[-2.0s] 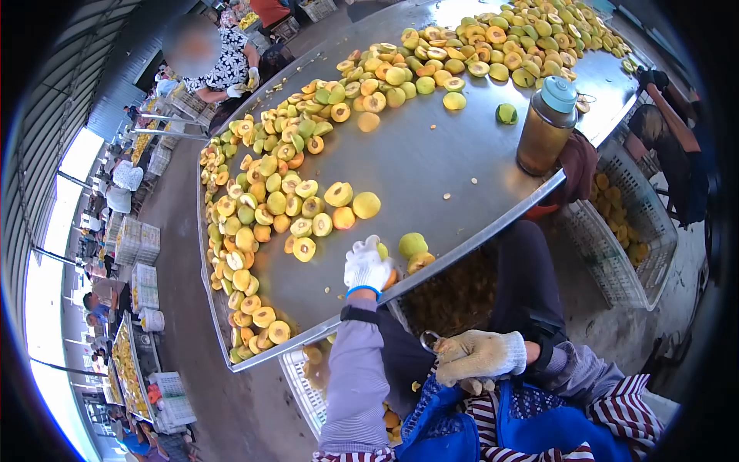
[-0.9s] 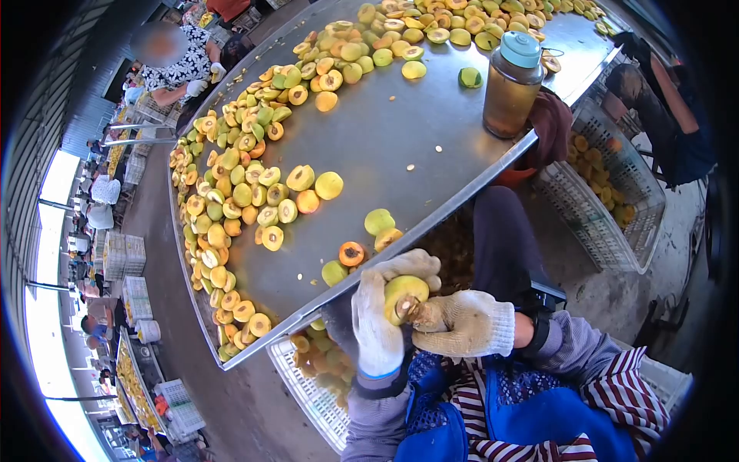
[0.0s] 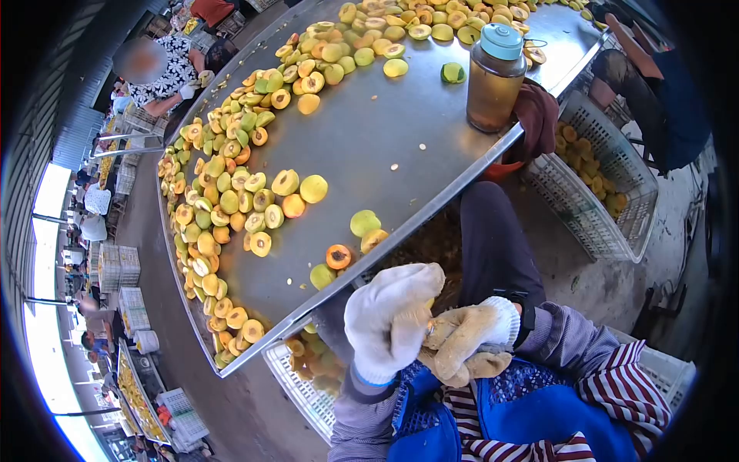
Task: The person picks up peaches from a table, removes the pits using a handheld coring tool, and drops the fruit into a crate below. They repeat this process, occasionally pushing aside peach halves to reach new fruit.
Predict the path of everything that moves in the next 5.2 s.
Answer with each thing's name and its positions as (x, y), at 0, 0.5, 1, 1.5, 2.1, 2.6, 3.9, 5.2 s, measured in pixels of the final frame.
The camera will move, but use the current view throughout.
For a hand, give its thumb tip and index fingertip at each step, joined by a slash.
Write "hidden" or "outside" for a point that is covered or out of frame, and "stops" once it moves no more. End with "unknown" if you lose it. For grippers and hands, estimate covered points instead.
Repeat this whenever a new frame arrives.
metal loop coring tool: (430, 327) (407, 340) (388, 343) (391, 324) stops
yellow peach half: (428, 304) (362, 319) hidden hidden hidden hidden hidden hidden
green-yellow peach half: (322, 276) (322, 276) (322, 269) (362, 291) (378, 311) (388, 320) (372, 313) (382, 319)
left hand: (418, 301)/(430, 278) (325, 301)/(359, 287) (330, 270)/(309, 270) (360, 287)/(353, 260) (383, 309)/(370, 275) (342, 310)/(383, 281) (327, 315)/(354, 283) (316, 315)/(377, 283)
right hand: (437, 357)/(429, 370) (439, 357)/(437, 387) (404, 377)/(423, 382) (396, 343)/(399, 332) (406, 344)/(407, 333) (403, 354)/(407, 342) stops

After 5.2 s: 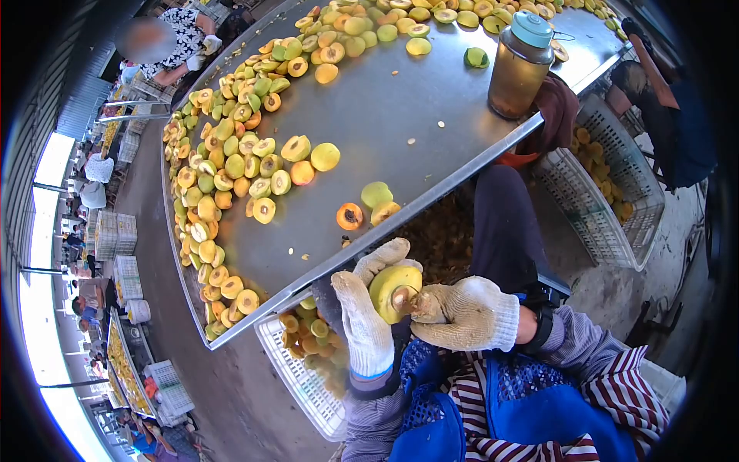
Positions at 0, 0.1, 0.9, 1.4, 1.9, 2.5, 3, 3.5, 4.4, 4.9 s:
metal loop coring tool: (404, 299) (405, 300) (407, 302) (407, 282) (411, 286) hidden hidden (444, 292) (416, 318) (398, 301)
green-yellow peach half: (395, 291) (396, 292) (399, 298) (402, 277) (391, 276) (437, 260) (447, 263) (458, 266) (398, 287) hidden
left hand: (327, 278)/(394, 250) (342, 282)/(395, 251) (402, 116)/(411, 103) (436, 126)/(430, 89) (388, 284)/(374, 229) (428, 230)/(427, 231) (451, 232)/(439, 234) (452, 250)/(455, 237) (342, 260)/(390, 249) (339, 224)/(320, 223)
right hand: (415, 327)/(415, 315) (416, 329)/(416, 318) (413, 334)/(414, 331) (410, 322)/(417, 320) (413, 329)/(430, 342) (428, 326)/(438, 336) (438, 324)/(453, 340) (449, 322)/(461, 338) (435, 352)/(435, 371) (414, 342)/(432, 352)

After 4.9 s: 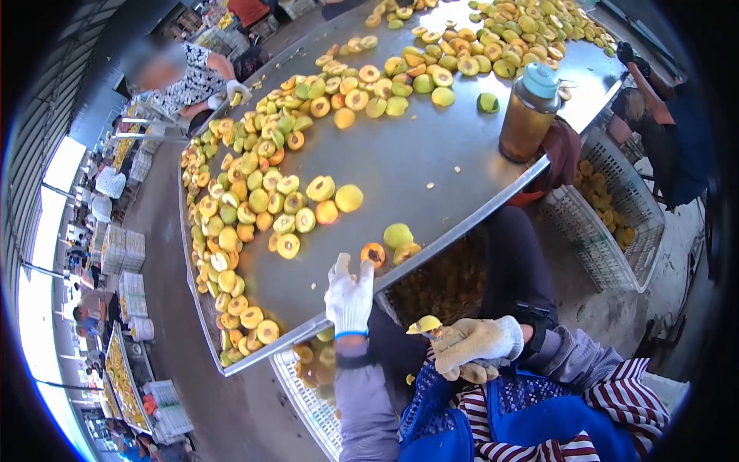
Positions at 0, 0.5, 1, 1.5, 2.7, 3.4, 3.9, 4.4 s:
metal loop coring tool: (425, 331) (432, 316) (431, 316) (428, 325) (459, 343) (433, 335) (441, 327) (446, 311)
orange peach half with dark center: (372, 255) (416, 288) (398, 307) (423, 318) hidden (420, 306) hidden hidden
left hand: (368, 264)/(348, 262) (424, 280)/(415, 256) (375, 291)/(402, 273) (384, 300)/(431, 283) (456, 321)/(469, 307) (382, 271)/(422, 276) (324, 327)/(325, 322) (434, 242)/(428, 233)
right hand: (440, 366)/(454, 375) (436, 340)/(438, 343) (437, 350)/(434, 344) (436, 357)/(430, 353) (468, 367)/(465, 382) (453, 349)/(451, 382) (457, 357)/(471, 364) (455, 338)/(460, 343)

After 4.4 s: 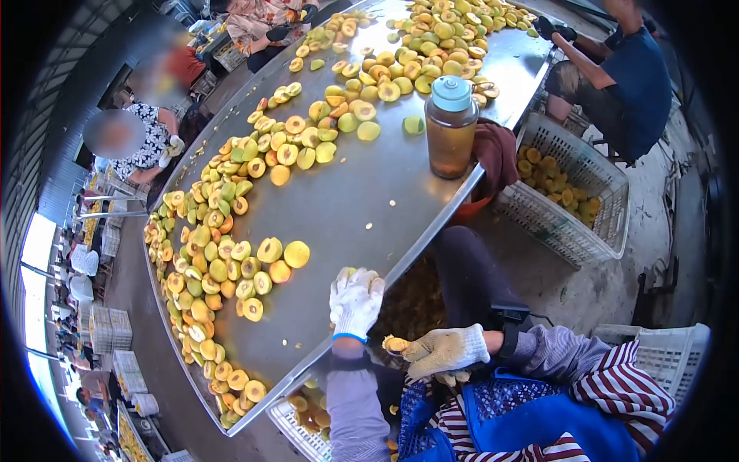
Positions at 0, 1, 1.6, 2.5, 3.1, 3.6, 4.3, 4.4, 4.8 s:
metal loop coring tool: (396, 350) (383, 340) (369, 352) (374, 369) (391, 403) (379, 381) (363, 353) (361, 352) (364, 360)
yellow-orange peach half: (356, 293) (351, 293) (328, 344) (362, 355) (371, 365) hidden hidden hidden hidden
green peach half: (350, 273) (298, 316) (298, 316) (298, 316) (298, 316) (298, 316) (324, 333) (335, 343) (350, 361)
left hand: (379, 283)/(373, 274) (356, 292)/(337, 293) (320, 338)/(319, 320) (327, 364)/(346, 337) (320, 344)/(360, 341) (307, 357)/(295, 348) (285, 324)/(322, 302) (294, 330)/(335, 308) (306, 356)/(342, 326)
right hand: (408, 374)/(419, 375) (395, 366)/(408, 366) (381, 383)/(388, 370) (390, 404)/(401, 412) (418, 429)/(429, 435) (403, 410)/(421, 412) (376, 384)/(388, 383) (374, 382)/(383, 379) (372, 389)/(376, 386)

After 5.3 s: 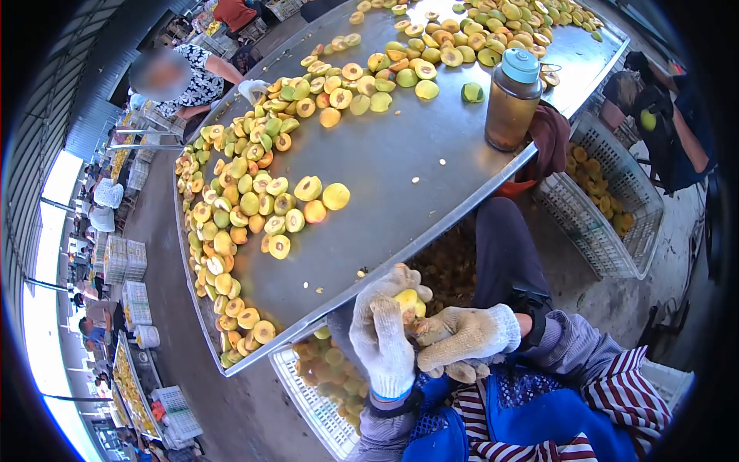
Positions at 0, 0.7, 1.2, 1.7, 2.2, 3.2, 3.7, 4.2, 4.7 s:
metal loop coring tool: (411, 323) (411, 373) (390, 278) (402, 214) (404, 217) (401, 218) (403, 218) (402, 217) (403, 236)
green peach half: (409, 305) (388, 316) hidden hidden hidden hidden hidden hidden hidden
round yellow peach half: (336, 196) (336, 196) (336, 196) (336, 196) (357, 202) (367, 209) stops
red-blushed peach half: (314, 211) (314, 211) (314, 211) (314, 211) (342, 226) (388, 246) stops
large yellow peach half with pit: (307, 188) (307, 188) (307, 188) (307, 188) (334, 176) (333, 164) (370, 184) (380, 192) (380, 192)
pale yellow peach half with pit: (277, 186) (277, 186) (277, 186) (277, 186) (312, 178) (342, 193) stops
golden peach half with pit: hidden hidden hidden hidden hidden hidden hidden (279, 258) (314, 279)
small orange peach half: hidden hidden hidden hidden (275, 257) (293, 291) stops
left hand: (379, 305)/(400, 278) (338, 286)/(384, 274) (298, 321)/(291, 313) (266, 189)/(248, 182) (303, 214)/(295, 209) (315, 237)/(312, 224) (364, 189)/(356, 171) (289, 261)/(276, 251) (306, 273)/(307, 254)
right hand: (419, 362)/(436, 374) (444, 393)/(445, 403) (398, 304)/(408, 304) (402, 242)/(408, 244) (402, 244)/(409, 244) (399, 243)/(408, 244) (403, 245)/(409, 247) (405, 247)/(410, 245) (409, 265)/(416, 263)

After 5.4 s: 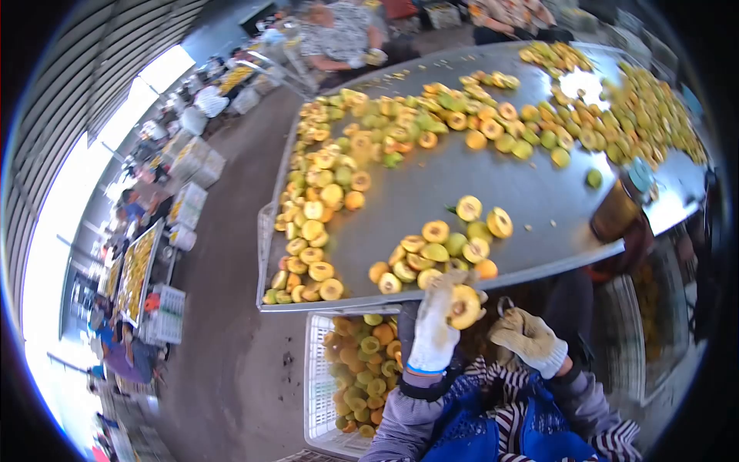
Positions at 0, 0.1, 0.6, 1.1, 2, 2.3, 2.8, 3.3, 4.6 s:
metal loop coring tool: (506, 307) (493, 320) (485, 330) (501, 343) (505, 353) (505, 351) (496, 340) (473, 332) (486, 328)
golden peach half with pit: (463, 306) (466, 310) (488, 320) (513, 321) (516, 338) (519, 328) hidden hidden hidden
small orange peach half: (379, 271) (379, 271) (379, 271) (379, 271) (379, 271) (379, 271) (379, 271) (375, 267) (474, 325)
left hand: (440, 283)/(463, 276) (437, 286)/(466, 277) (464, 298)/(488, 291) (508, 298)/(514, 302) (500, 305)/(521, 324) (508, 310)/(516, 312) (388, 298)/(379, 290) (377, 270)/(370, 256) (481, 280)/(507, 279)
right hand: (496, 336)/(499, 326) (487, 352)/(491, 338) (483, 356)/(477, 352) (497, 372)/(502, 387) (513, 382)/(511, 391) (511, 378)/(506, 389) (496, 366)/(497, 381) (472, 365)/(474, 369) (485, 357)/(485, 369)

